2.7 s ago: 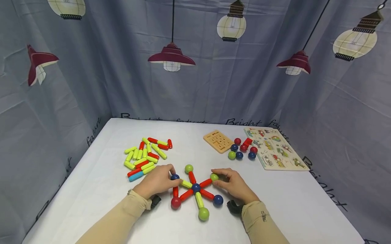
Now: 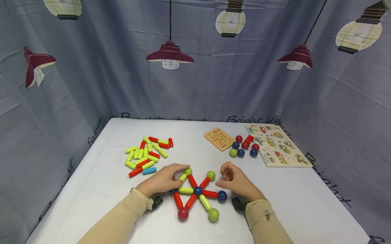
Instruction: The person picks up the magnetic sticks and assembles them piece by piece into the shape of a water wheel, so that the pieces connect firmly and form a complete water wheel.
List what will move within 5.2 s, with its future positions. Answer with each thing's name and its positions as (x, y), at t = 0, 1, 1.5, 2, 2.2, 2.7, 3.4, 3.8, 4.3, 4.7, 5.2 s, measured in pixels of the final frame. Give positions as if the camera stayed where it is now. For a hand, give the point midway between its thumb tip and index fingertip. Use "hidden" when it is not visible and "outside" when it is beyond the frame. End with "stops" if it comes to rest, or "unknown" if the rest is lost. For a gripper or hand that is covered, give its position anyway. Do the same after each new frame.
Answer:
magnetic wheel assembly: (198, 191) (198, 184) (198, 184) (198, 185) (198, 185) (198, 185) (197, 185) (194, 183) (197, 188) stops
red magnetic stick: (178, 201) (186, 202) (185, 202) (185, 203) (186, 204) (186, 204) (187, 204) (187, 204) (208, 209) stops
yellow-green magnetic stick: (183, 178) (178, 182) (178, 182) (178, 183) (178, 183) (177, 184) (177, 185) (174, 187) (185, 207) stops
light blue magnetic stick: (149, 171) (163, 164) (170, 160) (189, 162) (193, 168) (194, 169) (195, 169) (189, 170) (182, 187) (181, 189) (183, 191)
yellow-green magnetic stick: (148, 165) (148, 165) (148, 165) (148, 165) (148, 165) (148, 165) (148, 165) (148, 165) (148, 165) (155, 163) (168, 159)
left hand: (189, 175) (167, 168) (173, 163) (191, 164) (194, 168) (197, 168) (201, 169) (193, 168) (186, 180) (155, 164) (171, 163)

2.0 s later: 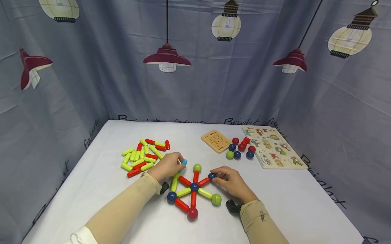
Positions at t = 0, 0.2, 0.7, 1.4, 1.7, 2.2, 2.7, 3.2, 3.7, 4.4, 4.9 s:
red magnetic stick: (182, 205) (182, 206) (182, 206) (183, 207) (184, 206) (205, 211) (205, 212) (205, 211) (205, 212) (208, 198) (212, 190)
yellow-green magnetic stick: (174, 185) (174, 185) (174, 186) (174, 187) (171, 189) (181, 209) (182, 210) (181, 210) (181, 210) (189, 206) (202, 207)
light blue magnetic stick: (184, 163) (187, 169) (188, 170) (188, 170) (182, 170) (174, 186) (173, 189) (173, 190) (173, 191) (172, 193) (180, 205)
yellow-green magnetic stick: (147, 166) (147, 166) (147, 166) (147, 166) (147, 166) (147, 166) (151, 165) (165, 161) (186, 171) (180, 171) (172, 185)
left hand: (188, 166) (190, 170) (193, 170) (197, 170) (190, 170) (182, 182) (152, 166) (168, 165) (190, 174) (182, 171) (159, 159)
right hand: (215, 177) (215, 177) (215, 177) (215, 176) (216, 182) (214, 179) (214, 179) (215, 179) (214, 179) (216, 188) (215, 178)

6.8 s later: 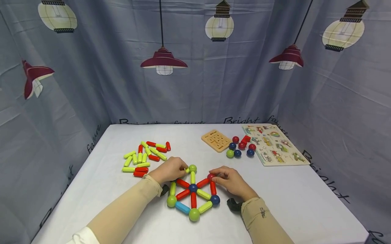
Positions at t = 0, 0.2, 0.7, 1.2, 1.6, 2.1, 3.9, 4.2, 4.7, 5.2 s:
red magnetic stick: (213, 188) (213, 188) (210, 182) (203, 172) stops
yellow-green magnetic stick: (205, 207) (205, 207) (207, 202) (213, 188) stops
light blue magnetic stick: (183, 208) (182, 208) (186, 208) (203, 205) stops
yellow-green magnetic stick: (173, 188) (172, 188) (172, 192) (180, 202) (180, 202) (180, 203) (182, 205) stops
yellow-green magnetic stick: (187, 171) (187, 171) (181, 172) (174, 183) (174, 183) (174, 184) (173, 186) (173, 186) (173, 186) hidden
red magnetic stick: (154, 158) (154, 158) (154, 158) (164, 160) (173, 161) (184, 163) (184, 172) (184, 172) (185, 172) hidden
red magnetic stick: (151, 188) (151, 188) (151, 188) (151, 188) (151, 188) (151, 188) (151, 188) (155, 185) (176, 170) (188, 173)
right hand: (214, 177) (214, 176) (218, 189) (215, 176) stops

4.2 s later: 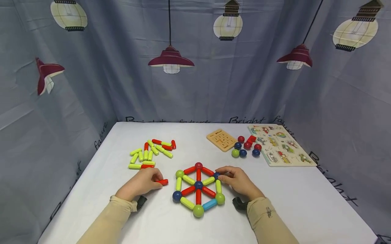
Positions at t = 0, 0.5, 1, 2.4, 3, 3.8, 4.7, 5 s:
red magnetic stick: (161, 182) (182, 168) (194, 172) (200, 180) (200, 180) (200, 180) (200, 175) (200, 176)
dark blue magnetic ball: (243, 153) (243, 153) (243, 153) (243, 153) (235, 152) (203, 173) (203, 166) (203, 166)
red magnetic stick: (146, 171) (146, 171) (146, 171) (146, 171) (146, 171) (146, 171) (155, 163) (159, 160)
left hand: (165, 186) (187, 168) (201, 172) (185, 172) (184, 172) (184, 172) (155, 169) (168, 165)
right hand: (221, 175) (221, 176) (220, 175) (250, 152) (236, 152) unknown

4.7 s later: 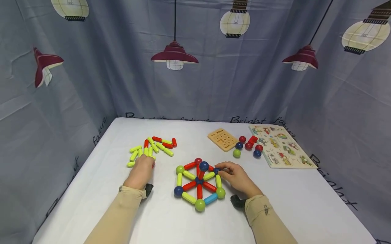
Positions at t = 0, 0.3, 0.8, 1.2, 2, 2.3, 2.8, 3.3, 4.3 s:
red magnetic stick: (211, 168) (210, 168) (211, 168) (214, 166) (214, 166) (214, 166) (214, 165) (214, 165) (217, 192)
yellow-green magnetic stick: (219, 182) (218, 182) (219, 182) (218, 182) (218, 182) (218, 182) (217, 182) (217, 182) (198, 200)
light blue magnetic stick: (211, 199) (211, 199) (210, 199) (202, 192) (202, 192) (202, 193) (202, 193) (202, 192) (181, 188)
yellow-green magnetic stick: (189, 198) (189, 198) (189, 198) (183, 182) (184, 183) (183, 183) (183, 182) (184, 183) (183, 170)
yellow-green magnetic stick: (179, 180) (179, 180) (182, 172) (184, 165) (184, 165) (184, 165) (184, 165) (184, 165) hidden
red magnetic stick: (189, 165) (189, 166) (190, 166) (196, 159) (196, 158) (196, 158) hidden hidden (215, 174)
red magnetic stick: (156, 161) (159, 158) (179, 182) (179, 166) (179, 166) (179, 166) (179, 166) (180, 166) (192, 156)
red magnetic stick: (147, 164) (147, 164) (147, 164) (147, 164) (155, 163) (162, 159) (195, 160) (193, 159) (199, 159)
left hand: (156, 168) (168, 164) (185, 186) (179, 177) (158, 165) (167, 160) (195, 160) (196, 162) (182, 178)
right hand: (220, 171) (220, 171) (220, 170) (224, 172) (224, 172) (224, 172) (224, 172) (224, 172) (225, 180)

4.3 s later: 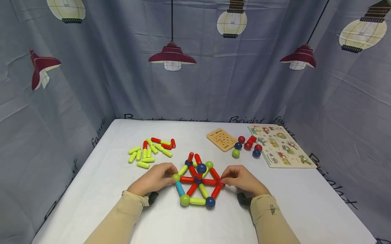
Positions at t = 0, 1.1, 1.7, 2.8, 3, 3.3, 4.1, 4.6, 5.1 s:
red magnetic stick: (216, 192) (210, 203) stops
yellow-green magnetic stick: (197, 201) (187, 204) (187, 204) (187, 204) (187, 204) (187, 204) (187, 204) (188, 204) (189, 201)
yellow-green magnetic stick: (182, 171) (187, 170) (187, 170) (187, 170) (187, 170) (187, 170) (187, 170) (187, 170) (190, 168)
red magnetic stick: (214, 174) (217, 185) (217, 185) hidden hidden hidden hidden (217, 185) (219, 184)
dark blue magnetic ball: (202, 169) (200, 174) (200, 173) (200, 174) (201, 175) (201, 177) (201, 176) (202, 177) (204, 175)
green magnetic ball: (236, 154) (230, 154) (199, 153) (199, 153) (199, 153) (199, 153) (198, 155) (199, 156) (201, 154)
yellow-green magnetic stick: (143, 165) (143, 165) (143, 165) (143, 165) (143, 165) (143, 165) (143, 165) (143, 165) (150, 162)
right hand: (224, 181) (231, 152) (200, 151) (200, 150) (201, 150) (200, 151) (199, 153) (218, 172) (220, 174)

